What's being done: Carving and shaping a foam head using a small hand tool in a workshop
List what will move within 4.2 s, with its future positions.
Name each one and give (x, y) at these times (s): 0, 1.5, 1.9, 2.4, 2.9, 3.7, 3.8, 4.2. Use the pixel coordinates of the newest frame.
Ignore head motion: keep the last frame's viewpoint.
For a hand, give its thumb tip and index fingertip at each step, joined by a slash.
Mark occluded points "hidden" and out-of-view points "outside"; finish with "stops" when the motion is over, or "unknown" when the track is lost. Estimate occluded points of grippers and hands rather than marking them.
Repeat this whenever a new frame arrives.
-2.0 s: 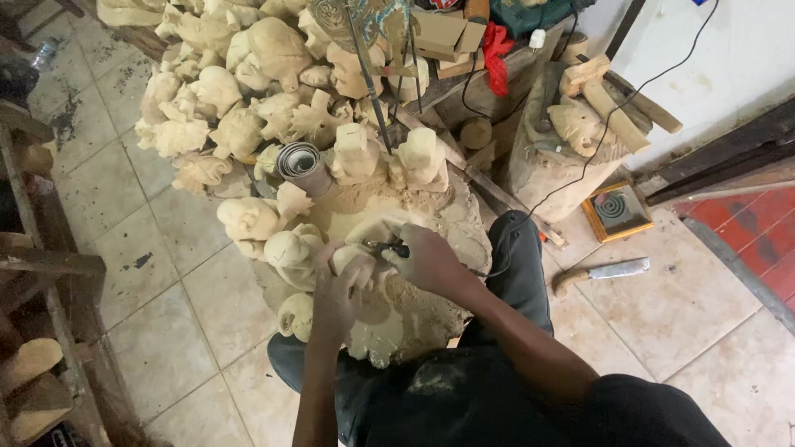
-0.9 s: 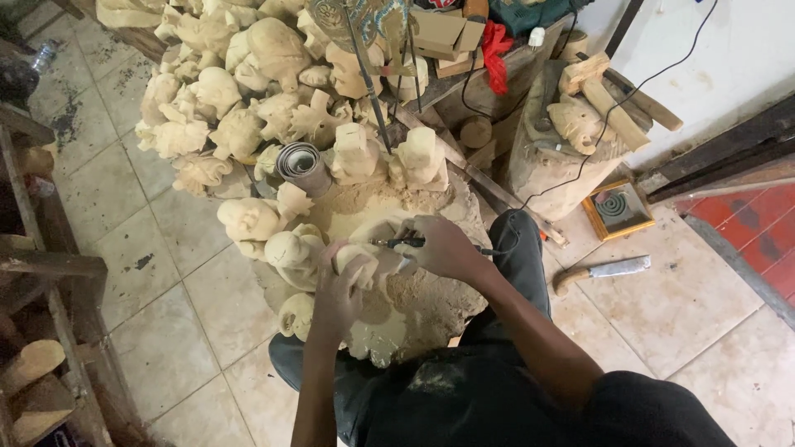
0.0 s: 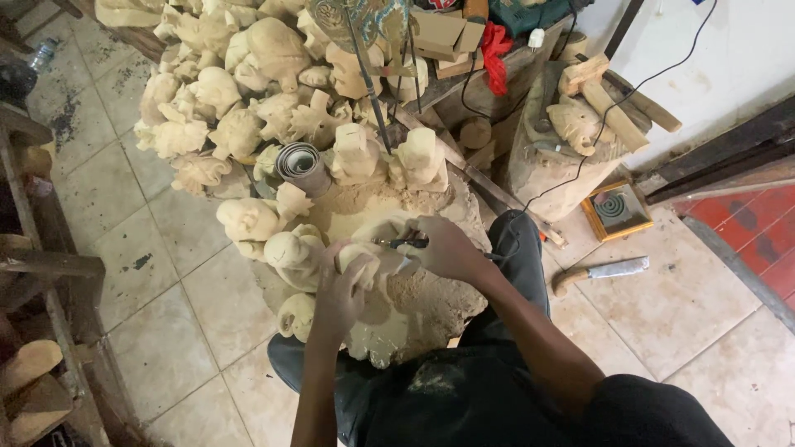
black corded rotary tool: (415, 242) (416, 246) (417, 242) (409, 244) (408, 250) (397, 257) stops
left hand: (364, 271)/(371, 256) (360, 271)/(366, 254) (356, 269)/(358, 250) stops
right hand: (403, 253)/(405, 243) (395, 247)/(399, 242) (397, 240)/(400, 236) (393, 246)/(396, 237) (387, 253)/(391, 243) (383, 250)/(386, 245) (382, 254)/(384, 248) (376, 251)/(381, 249)

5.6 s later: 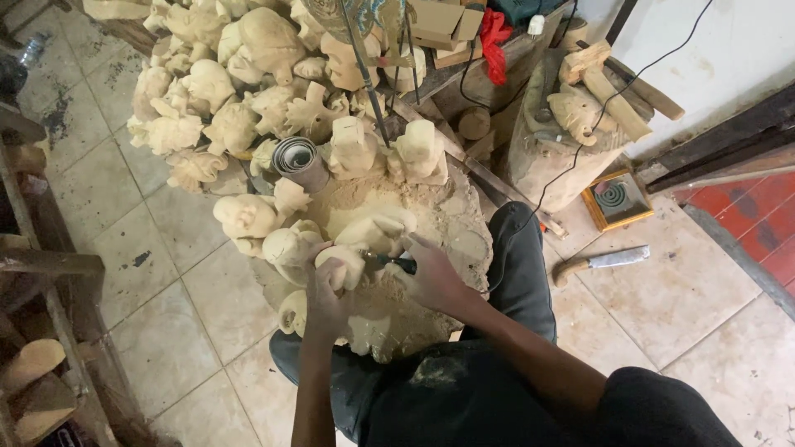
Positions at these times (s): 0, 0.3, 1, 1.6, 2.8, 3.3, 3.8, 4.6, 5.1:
pale carved figurine: (356, 243) (359, 244) (366, 243) (364, 244) (369, 229) stops

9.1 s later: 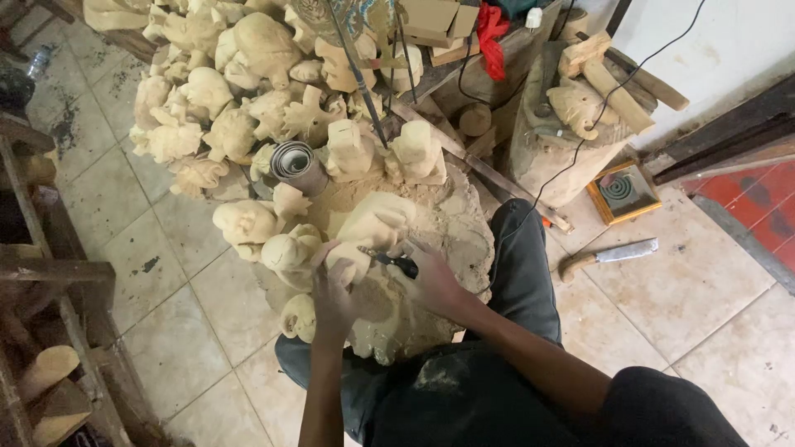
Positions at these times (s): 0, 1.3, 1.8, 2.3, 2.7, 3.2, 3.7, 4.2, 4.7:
black corded rotary tool: (404, 264) (406, 270) (408, 270) (410, 271) (409, 274) (410, 274) (407, 281) (410, 277) (406, 274)
left hand: (360, 270)/(349, 266) (362, 266)/(349, 259) (365, 268)/(346, 250) (365, 269)/(349, 252) (359, 268)/(347, 253) (361, 264)/(349, 255) (364, 261)/(345, 250) (366, 262)/(346, 248) (359, 262)/(341, 242)

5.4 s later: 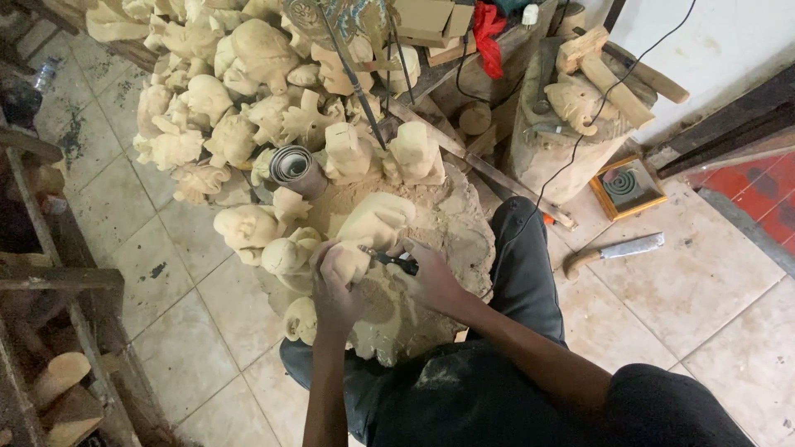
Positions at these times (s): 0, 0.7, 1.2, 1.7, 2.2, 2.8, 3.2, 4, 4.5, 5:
pale carved figurine: (364, 232) (364, 233) (361, 234) (375, 235) (378, 236) (366, 240) (356, 245) (352, 246) (348, 244) (344, 247)
black corded rotary tool: (404, 263) (400, 262) (399, 261) (404, 251) (414, 250) (406, 257) (402, 255) (395, 259) (385, 242) (374, 242)
left hand: (360, 266)/(339, 245) (358, 265)/(336, 246) (377, 269)/(336, 245) (385, 267)/(345, 235) (387, 274)/(355, 238) (367, 267)/(343, 245) (362, 277)/(350, 240) (359, 277)/(338, 241) (363, 268)/(334, 241) (353, 276)/(323, 245)
right hand: (388, 263)/(394, 253) (385, 265)/(386, 254) (385, 266)/(386, 253) (394, 251)/(395, 241) (400, 254)/(404, 248) (396, 262)/(398, 254) (389, 257)/(396, 253) (386, 263)/(387, 257) (375, 248)/(377, 243) (364, 249)/(367, 244)

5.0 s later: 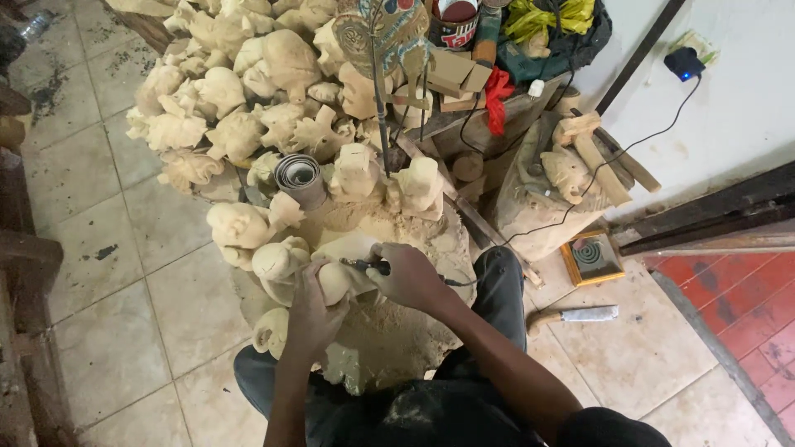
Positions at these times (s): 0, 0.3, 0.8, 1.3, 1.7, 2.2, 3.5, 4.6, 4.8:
black corded rotary tool: (378, 266) (374, 264) (387, 273) (396, 281) (400, 272) (400, 270) (394, 276) (390, 275) (401, 257)
right hand: (368, 271)/(370, 266) (364, 273)/(365, 260) (372, 278)/(377, 270) (390, 289)/(387, 274) (396, 282)/(392, 269) (399, 275)/(396, 267) (384, 287)/(382, 272) (377, 281)/(379, 269) (391, 268)/(393, 258)

